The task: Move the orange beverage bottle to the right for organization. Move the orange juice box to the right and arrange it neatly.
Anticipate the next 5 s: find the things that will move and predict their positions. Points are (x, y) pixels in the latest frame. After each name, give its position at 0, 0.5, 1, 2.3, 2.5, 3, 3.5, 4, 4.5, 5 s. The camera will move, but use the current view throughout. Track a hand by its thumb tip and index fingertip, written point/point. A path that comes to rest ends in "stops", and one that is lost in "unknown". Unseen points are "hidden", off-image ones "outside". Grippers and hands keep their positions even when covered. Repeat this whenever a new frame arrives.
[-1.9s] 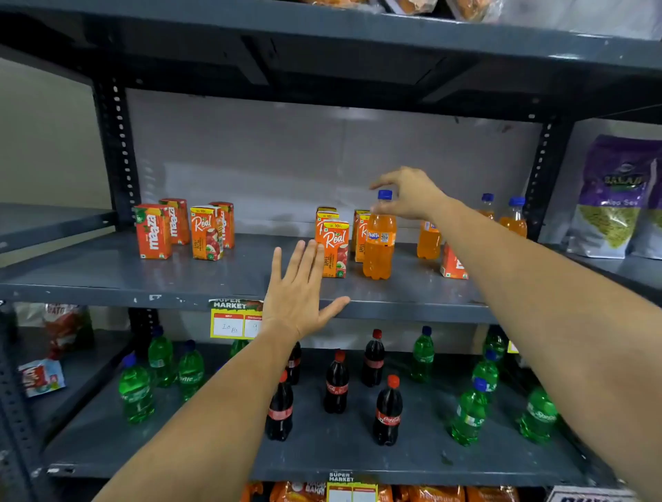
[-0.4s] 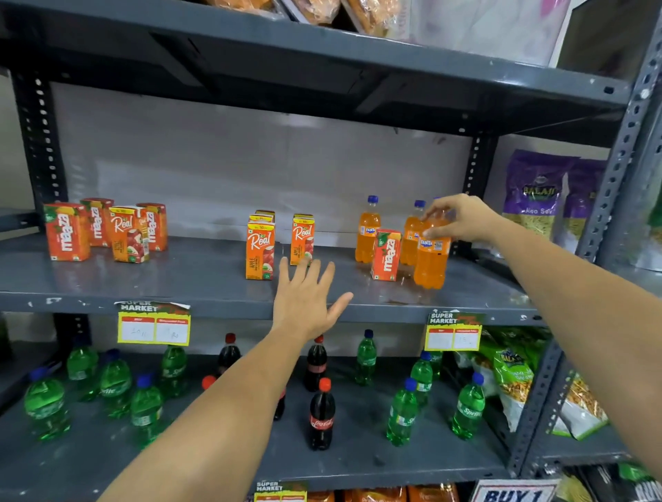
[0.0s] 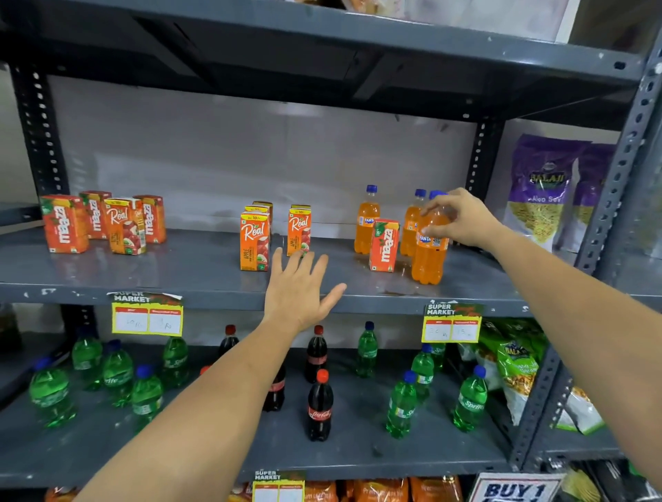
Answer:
orange Maaza juice box: (384, 245) (384, 245) (378, 252) (246, 227) (194, 223) (166, 237) stops
orange Real juice box: (125, 226) (125, 226) (125, 226) (125, 226) (125, 226) (125, 226) (125, 226) (123, 227) (110, 225) (226, 235)
left hand: (340, 281)/(319, 258) (335, 284)/(310, 260) (313, 289)/(289, 265) (78, 261)/(77, 243) (73, 268)/(70, 270) (73, 270)/(72, 274) (71, 271)/(73, 271) (76, 271)/(73, 275) (73, 271)/(67, 274) (178, 284)/(168, 265)
right hand: (422, 236)/(421, 216) (389, 206)/(402, 191) (370, 232)/(380, 221) (222, 195)/(237, 191) (173, 195)/(183, 190) (143, 214)/(153, 207) (91, 207)/(98, 185) (115, 209)/(110, 200) (100, 198)/(100, 191) (225, 208)/(214, 202)

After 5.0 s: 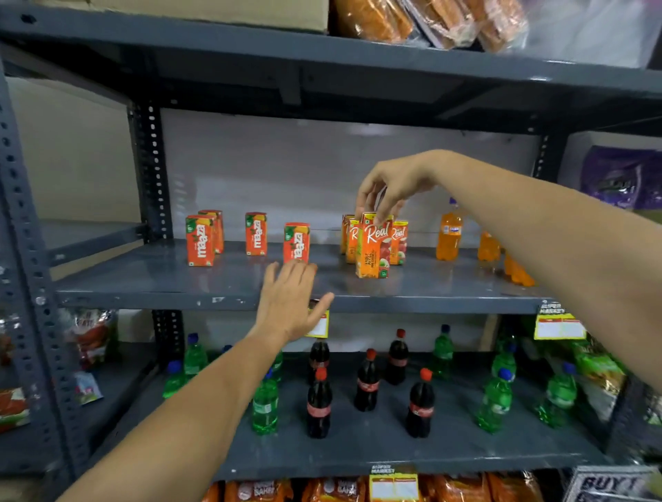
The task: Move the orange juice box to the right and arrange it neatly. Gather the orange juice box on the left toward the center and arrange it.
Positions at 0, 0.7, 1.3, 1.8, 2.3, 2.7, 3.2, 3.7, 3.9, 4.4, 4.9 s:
orange Maaza juice box: (297, 243) (297, 243) (297, 243) (297, 243) (297, 243) (293, 247) (263, 242) (253, 241) (255, 241) (248, 242) (248, 242)
orange Real juice box: (374, 246) (422, 243) (414, 255) stops
left hand: (332, 291)/(312, 274) (391, 298)/(366, 290) (389, 301)/(364, 288) (358, 296)/(338, 292) (239, 265)/(229, 257) (210, 249)/(170, 221) (216, 237)/(192, 228) (214, 236)/(194, 227) (208, 241)/(197, 233) (202, 247)/(203, 232) (201, 247)/(204, 231)
right hand: (380, 223)/(365, 218) (425, 225)/(411, 218) (414, 236)/(400, 228) (380, 217)/(384, 209) (292, 230)/(313, 204) (278, 245)/(311, 230) (245, 238)/(275, 229) (233, 231)/(267, 228) (242, 235)/(264, 231) (247, 242)/(252, 231) (247, 243)/(255, 233)

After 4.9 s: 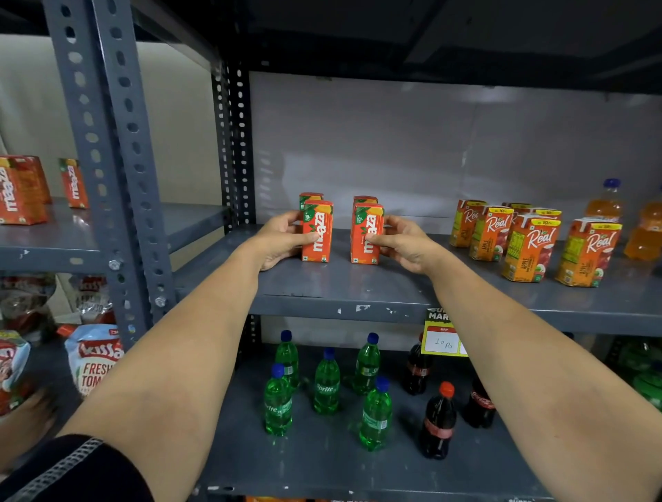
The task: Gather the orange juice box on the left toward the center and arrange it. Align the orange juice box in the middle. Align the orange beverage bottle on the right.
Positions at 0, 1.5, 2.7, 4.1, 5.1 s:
orange Real juice box: (589, 253) (603, 259) (564, 250) (578, 253) (578, 253)
left hand: (318, 239)/(314, 218) (529, 253)/(484, 231) (523, 262)/(499, 241) (563, 247)/(531, 228) outside
right hand: (367, 235)/(372, 222) (600, 246)/(604, 252) (579, 265)/(570, 243) (660, 258)/(659, 249) outside

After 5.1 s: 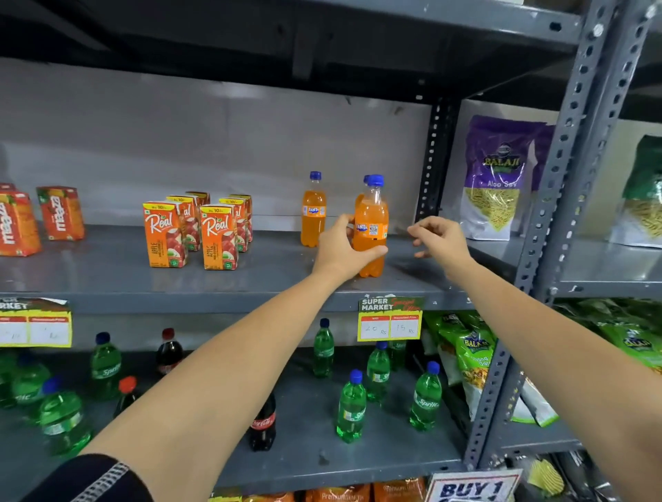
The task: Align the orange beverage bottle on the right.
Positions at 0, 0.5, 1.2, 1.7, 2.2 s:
orange Fanta bottle: (370, 228) (322, 223) (325, 222) (323, 222) (318, 221)
orange Fanta bottle: (360, 207) (364, 221) (377, 222) stops
left hand: (386, 245)/(358, 221) (329, 239)/(311, 213) (330, 238)/(313, 213) (326, 238)/(317, 217) (321, 236)/(312, 218)
right hand: (408, 229)/(409, 233) (359, 244)/(363, 224) (373, 234)/(374, 216) stops

